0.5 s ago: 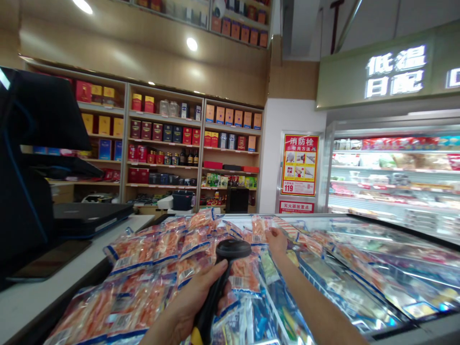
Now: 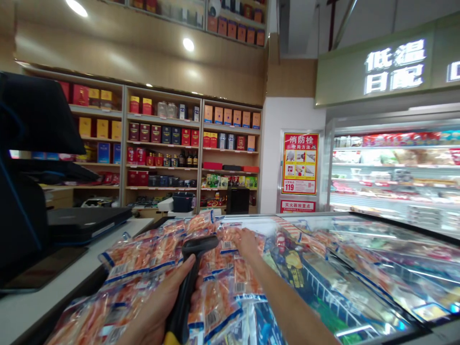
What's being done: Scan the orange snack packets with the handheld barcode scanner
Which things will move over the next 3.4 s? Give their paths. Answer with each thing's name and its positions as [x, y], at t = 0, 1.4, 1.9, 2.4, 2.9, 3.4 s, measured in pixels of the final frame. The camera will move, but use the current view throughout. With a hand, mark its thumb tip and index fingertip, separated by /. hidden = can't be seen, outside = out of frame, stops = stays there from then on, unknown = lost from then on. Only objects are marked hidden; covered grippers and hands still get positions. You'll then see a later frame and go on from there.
black and yellow barcode scanner: [187, 283] [232, 279] [221, 296] [221, 301] [241, 304] [244, 300]
orange snack packet: hidden hidden hidden [298, 260] [295, 249] [296, 246]
left hand: [196, 257]/[200, 274] [237, 263]/[244, 276] [229, 268]/[238, 279] [230, 274]/[239, 288] [248, 278]/[251, 297] [250, 277]/[256, 295]

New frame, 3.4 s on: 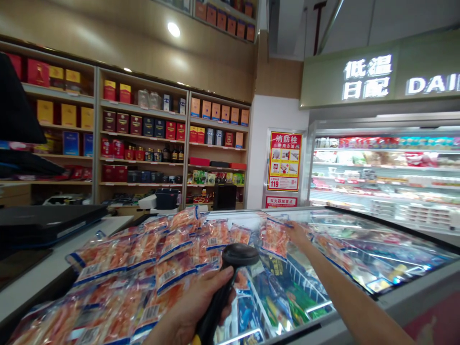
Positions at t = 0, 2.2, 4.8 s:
black and yellow barcode scanner: [224, 287] [226, 275] [218, 285]
orange snack packet: [275, 237] [329, 239] [329, 239]
orange snack packet: hidden [249, 241] [254, 254]
left hand: [231, 266]/[236, 282] [232, 257]/[235, 271] [229, 260]/[232, 274]

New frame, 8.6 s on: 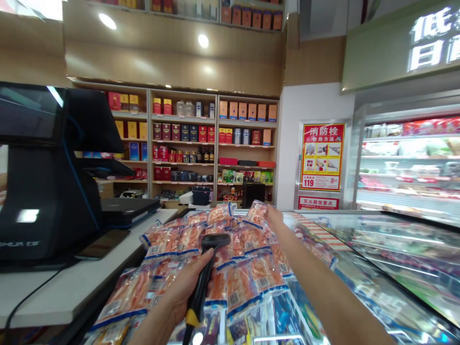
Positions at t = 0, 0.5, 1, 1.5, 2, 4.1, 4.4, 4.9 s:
black and yellow barcode scanner: [204, 274] [233, 284] [242, 285] [222, 284] [219, 278] [256, 266] [268, 280] [263, 275]
orange snack packet: [318, 251] [318, 237] [317, 227] [275, 219] [255, 239] [304, 233] [323, 242] [354, 256]
left hand: [215, 251]/[215, 265] [242, 259]/[245, 273] [248, 260]/[254, 275] [230, 257]/[236, 271] [224, 255]/[228, 270] [263, 254]/[265, 265] [274, 262]/[276, 273] [269, 258]/[271, 272]

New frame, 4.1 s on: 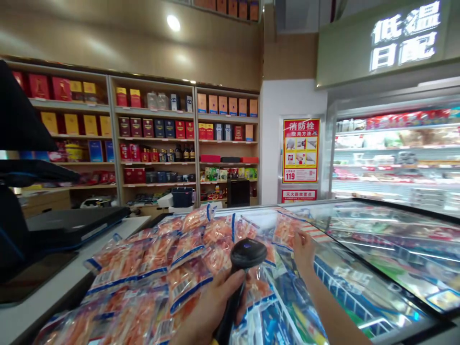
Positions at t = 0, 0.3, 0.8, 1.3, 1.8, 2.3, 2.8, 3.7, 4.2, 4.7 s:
black and yellow barcode scanner: [235, 286] [250, 303] [244, 297] [232, 300] [251, 306] [249, 290] [245, 285] [222, 289] [204, 306] [238, 307]
orange snack packet: [289, 232] [308, 239] [338, 250] [353, 257] stops
orange snack packet: [264, 251] [264, 251] [264, 251] [270, 251] [292, 238] [294, 234] [296, 232] [296, 232] hidden hidden
orange snack packet: [244, 229] [244, 229] [244, 229] [244, 229] [244, 229] [244, 229] [244, 229] [244, 229] [264, 232] [284, 235]
left hand: [243, 270]/[247, 282] [257, 279]/[260, 290] [251, 273]/[255, 289] [239, 276]/[243, 290] [259, 278]/[262, 294] [255, 267]/[258, 282] [251, 262]/[255, 280] [229, 265]/[234, 281] [208, 284]/[214, 295] [247, 277]/[255, 291]

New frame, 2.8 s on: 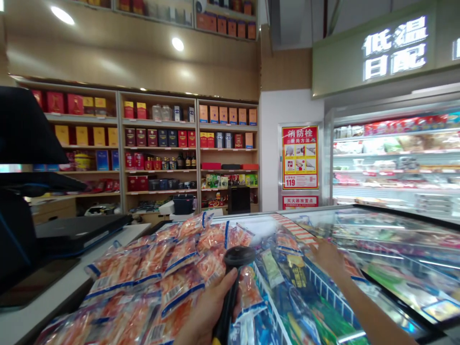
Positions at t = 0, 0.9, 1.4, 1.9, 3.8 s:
black and yellow barcode scanner: [230, 290] [209, 294] [190, 309] [221, 311] [186, 324]
orange snack packet: [240, 235] [240, 235] [257, 239] [275, 243] [286, 243]
left hand: [236, 268]/[240, 286] [216, 271]/[221, 286] [194, 288]/[200, 299] [230, 282]/[238, 296] [200, 289]/[206, 303]

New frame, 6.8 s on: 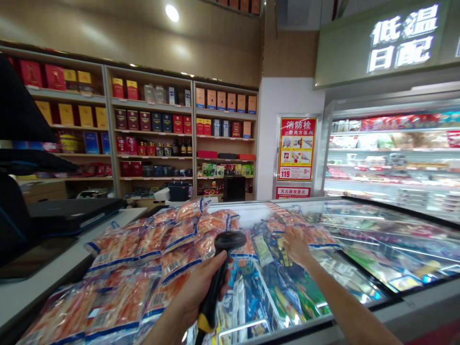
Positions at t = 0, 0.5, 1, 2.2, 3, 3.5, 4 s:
black and yellow barcode scanner: [218, 274] [201, 292] [215, 293] [217, 265] [172, 284] [187, 287] [207, 288]
orange snack packet: [246, 246] [239, 248] [263, 228] [264, 224] [258, 226] hidden hidden
orange snack packet: hidden [223, 220] [223, 220] [223, 220] [218, 223] [243, 232] [269, 242]
left hand: [226, 252]/[231, 265] [211, 266]/[218, 277] [223, 266]/[228, 284] [224, 251]/[228, 263] [183, 258]/[194, 265] [196, 262]/[204, 276] [217, 263]/[225, 273]
right hand: [284, 242]/[280, 236] [253, 240]/[252, 248] [274, 227]/[274, 227] [263, 240]/[262, 231] [225, 220]/[225, 228] unknown

